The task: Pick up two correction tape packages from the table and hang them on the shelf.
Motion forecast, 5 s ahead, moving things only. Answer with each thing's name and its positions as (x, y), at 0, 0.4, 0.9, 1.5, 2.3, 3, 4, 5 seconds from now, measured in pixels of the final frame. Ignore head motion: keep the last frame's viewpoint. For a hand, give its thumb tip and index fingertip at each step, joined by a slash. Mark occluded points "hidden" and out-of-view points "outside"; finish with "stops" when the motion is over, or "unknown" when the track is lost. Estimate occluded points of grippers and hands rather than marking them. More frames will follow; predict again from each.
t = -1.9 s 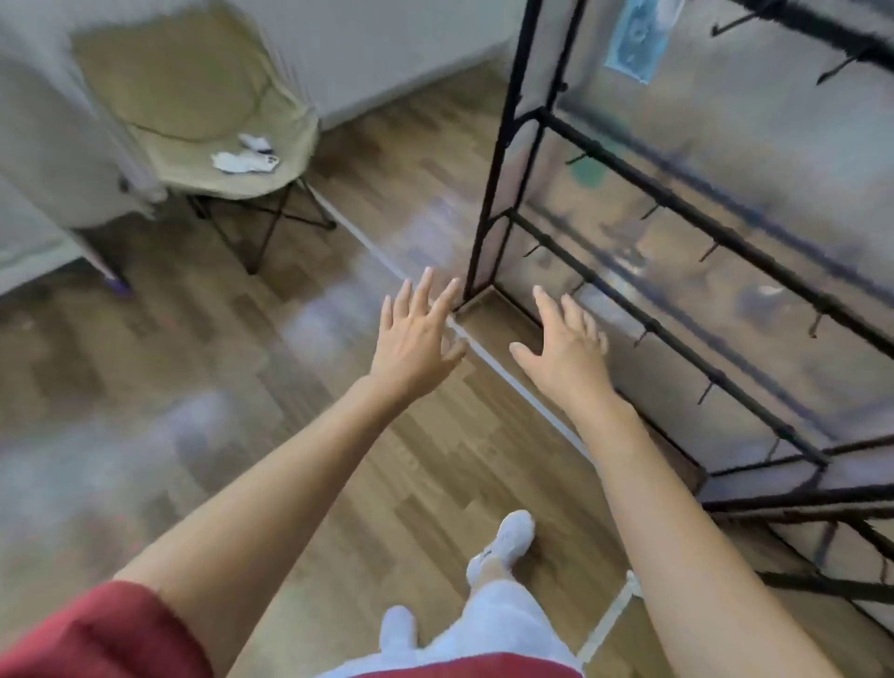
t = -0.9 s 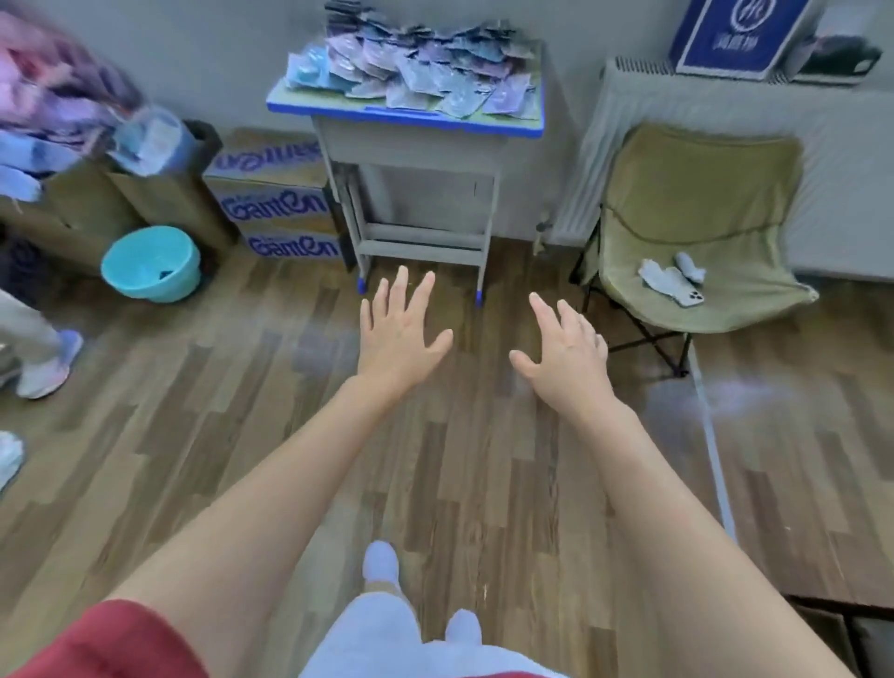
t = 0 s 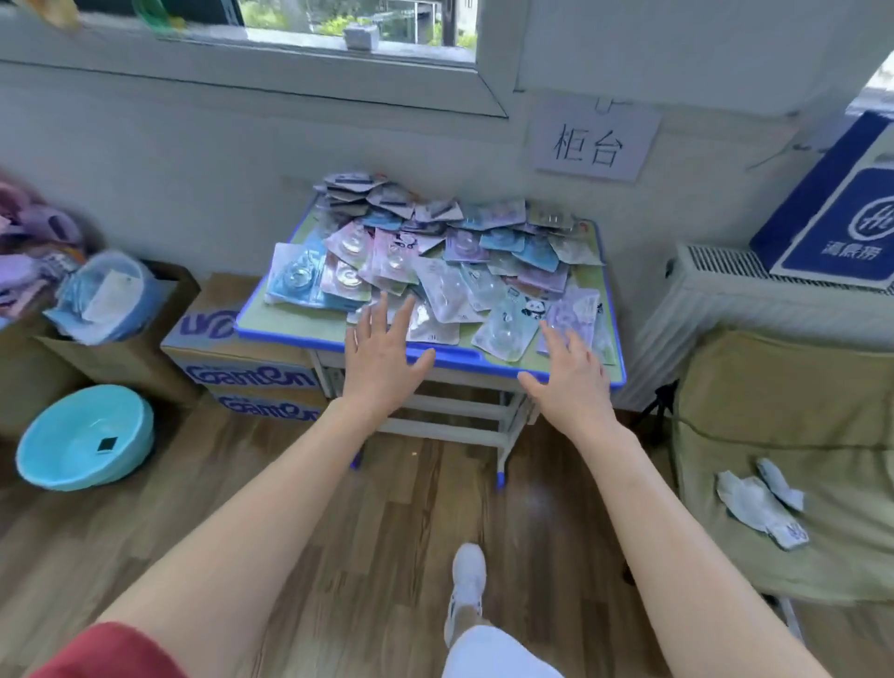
blue and yellow correction tape package: (352, 180) (352, 180) (352, 180) (363, 182) (380, 193) (438, 319) outside hidden
purple correction tape package: (500, 214) (500, 214) (500, 214) (504, 210) (489, 212) (534, 377) hidden hidden
left hand: (428, 343)/(405, 291) (417, 233)/(394, 195) (379, 184)/(362, 156) (380, 191)/(360, 165) (395, 211)/(370, 178) (446, 349)/(437, 295) unknown
right hand: (522, 367)/(547, 316) (502, 253)/(518, 215) (476, 213)/(493, 186) (484, 221)/(502, 205) (470, 236)/(489, 209) (499, 401)/(536, 368) unknown

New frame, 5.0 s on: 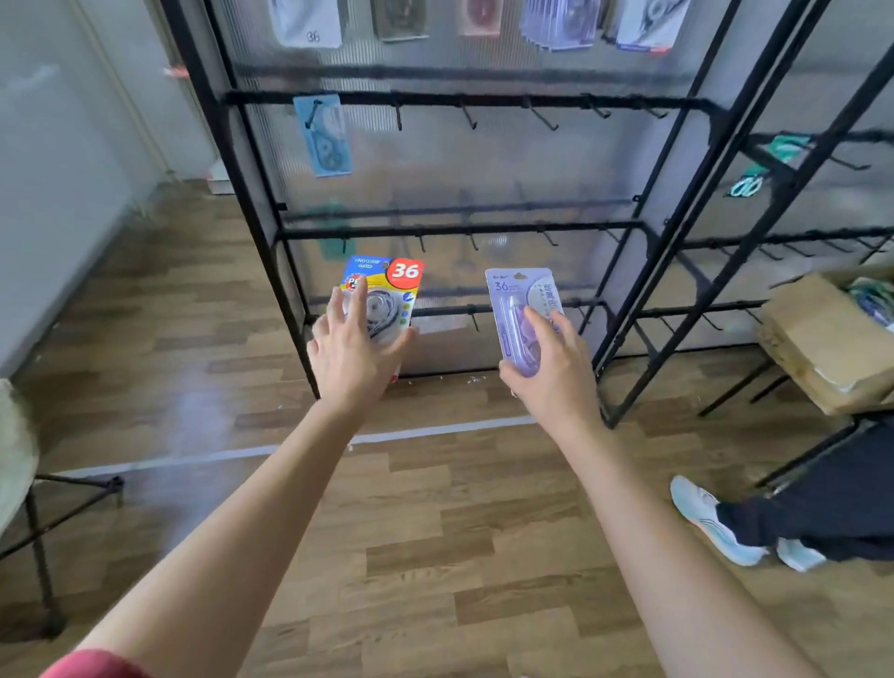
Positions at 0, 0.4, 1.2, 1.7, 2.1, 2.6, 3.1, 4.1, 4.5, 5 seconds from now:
blue and yellow correction tape package: (380, 302) (404, 164) (447, 14) outside outside (499, 16) (592, 7) outside outside outside
purple correction tape package: (525, 316) (534, 181) (553, 27) outside outside outside stops
left hand: (409, 323)/(359, 273) (430, 190)/(376, 140) (467, 47)/outside (470, 19)/outside (468, 27)/outside (516, 51)/outside (606, 44)/outside outside (708, 11)/outside (662, 38)/outside
right hand: (506, 359)/(526, 305) (516, 222)/(535, 169) (533, 67)/(556, 17) (558, 3)/outside (546, 30)/outside (576, 98)/(599, 51) (602, 129)/(620, 84) (669, 127)/(696, 77) (676, 124)/(703, 74) (676, 138)/(695, 89)

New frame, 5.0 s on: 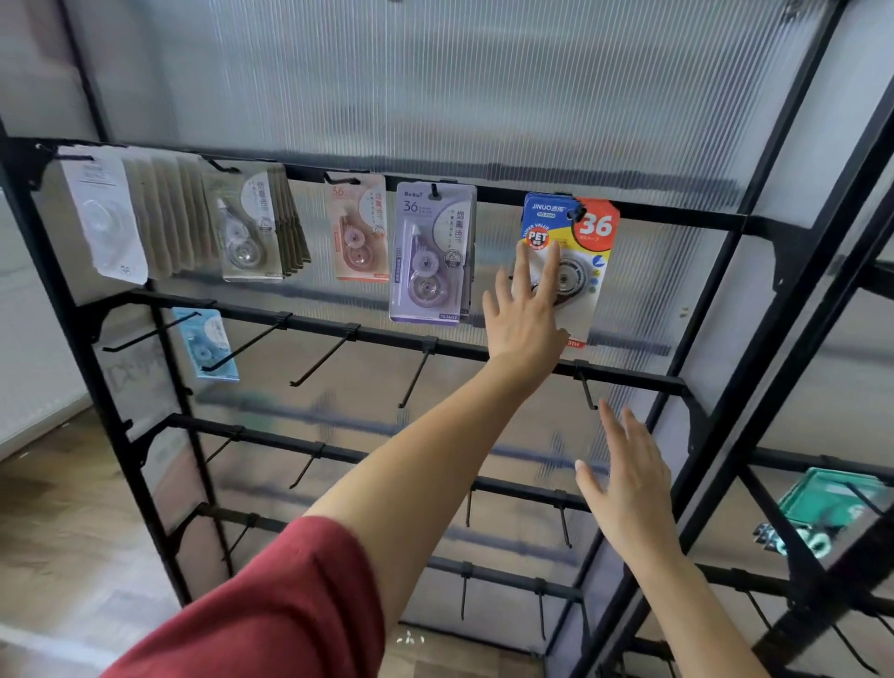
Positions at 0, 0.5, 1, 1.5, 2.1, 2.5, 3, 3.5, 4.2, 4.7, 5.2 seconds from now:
blue and yellow correction tape package: (566, 270) (561, 288) stops
left hand: (555, 326)/(549, 242) (414, 415)/(384, 349) outside/(3, 624) unknown
right hand: (575, 466)/(603, 403) (480, 499)/(499, 431) outside/(189, 592) unknown

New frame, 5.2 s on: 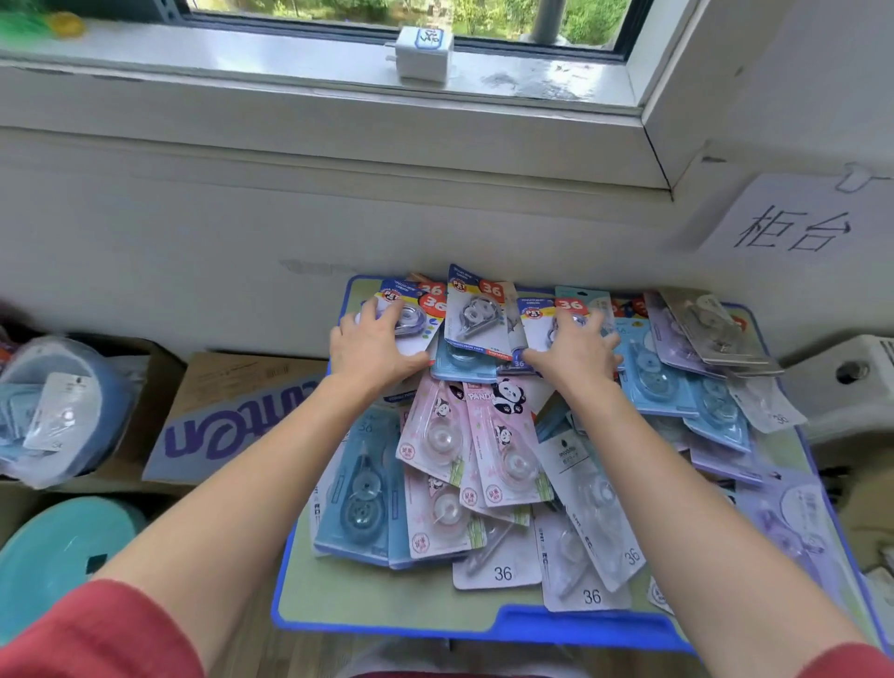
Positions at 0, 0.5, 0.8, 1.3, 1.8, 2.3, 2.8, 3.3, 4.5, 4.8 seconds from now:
blue and yellow correction tape package: (409, 317) (419, 430) (461, 554) outside outside hidden hidden hidden hidden hidden
blue and yellow correction tape package: (553, 330) (583, 441) (615, 562) outside outside hidden hidden hidden hidden hidden
left hand: (431, 348)/(400, 298) (444, 464)/(402, 398) (485, 599)/(438, 513) outside outside unknown
right hand: (521, 350)/(558, 318) (546, 471)/(593, 412) (582, 609)/(628, 531) outside outside unknown

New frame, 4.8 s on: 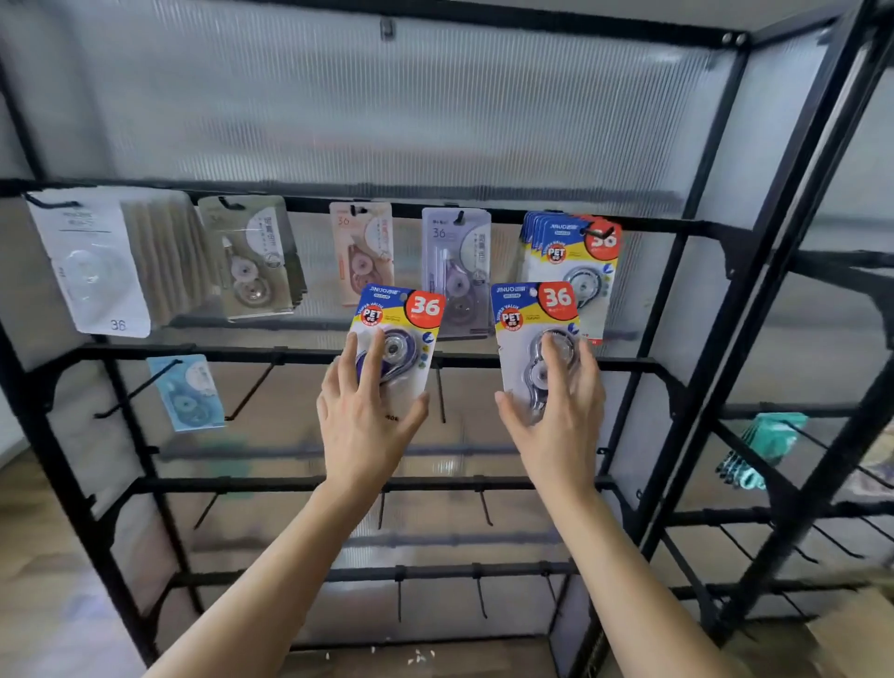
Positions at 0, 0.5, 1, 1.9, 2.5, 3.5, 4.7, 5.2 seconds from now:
blue and yellow correction tape package: (395, 350) (456, 336) (456, 328) (535, 303) (607, 285) (597, 289) hidden hidden
blue and yellow correction tape package: (539, 350) (611, 292) (609, 290) (588, 282) hidden hidden hidden hidden
left hand: (420, 393)/(377, 330) (485, 377)/(439, 319) (484, 365)/(439, 310) (564, 350)/(516, 281) (634, 330)/(588, 266) (535, 408)/(519, 345) unknown
right hand: (498, 393)/(543, 341) (567, 335)/(613, 294) (565, 330)/(610, 291) (566, 367)/(592, 316) (634, 396)/(659, 344) (558, 433)/(572, 375) unknown

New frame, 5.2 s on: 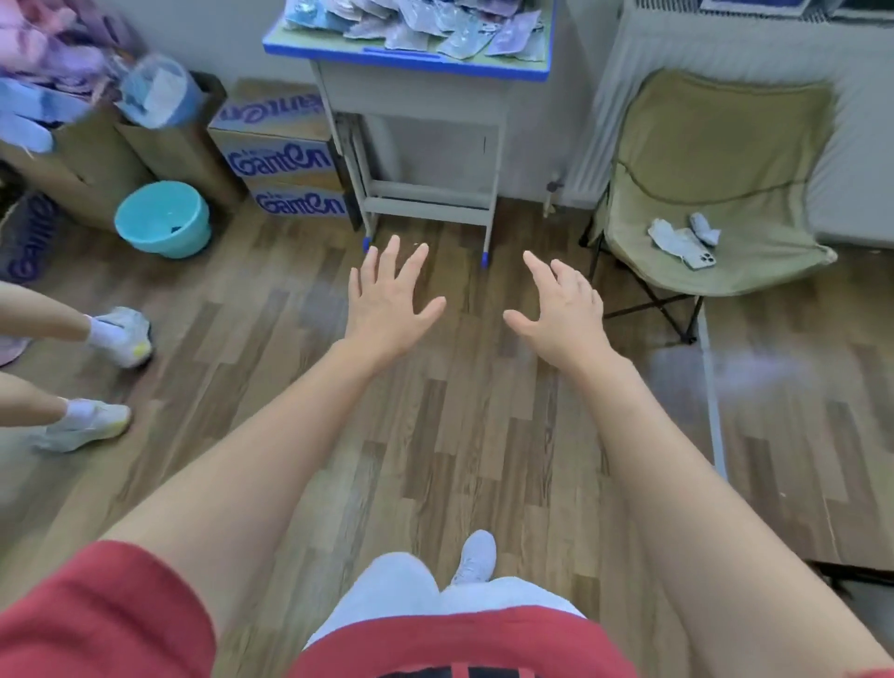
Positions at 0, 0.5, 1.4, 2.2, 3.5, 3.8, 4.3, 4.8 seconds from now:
blue and yellow correction tape package: hidden outside outside outside outside outside (443, 104) (493, 306)
blue and yellow correction tape package: hidden outside outside outside outside (458, 47) (446, 183) (464, 437)
left hand: (436, 291)/(419, 237) (369, 106)/(348, 65) outside outside outside (412, 18)/outside (422, 129)/(453, 88) (459, 332)/(515, 287)
right hand: (508, 305)/(530, 248) (440, 118)/(460, 69) outside outside outside (427, 45)/(468, 29) (413, 161)/(461, 166) (427, 390)/(483, 434)

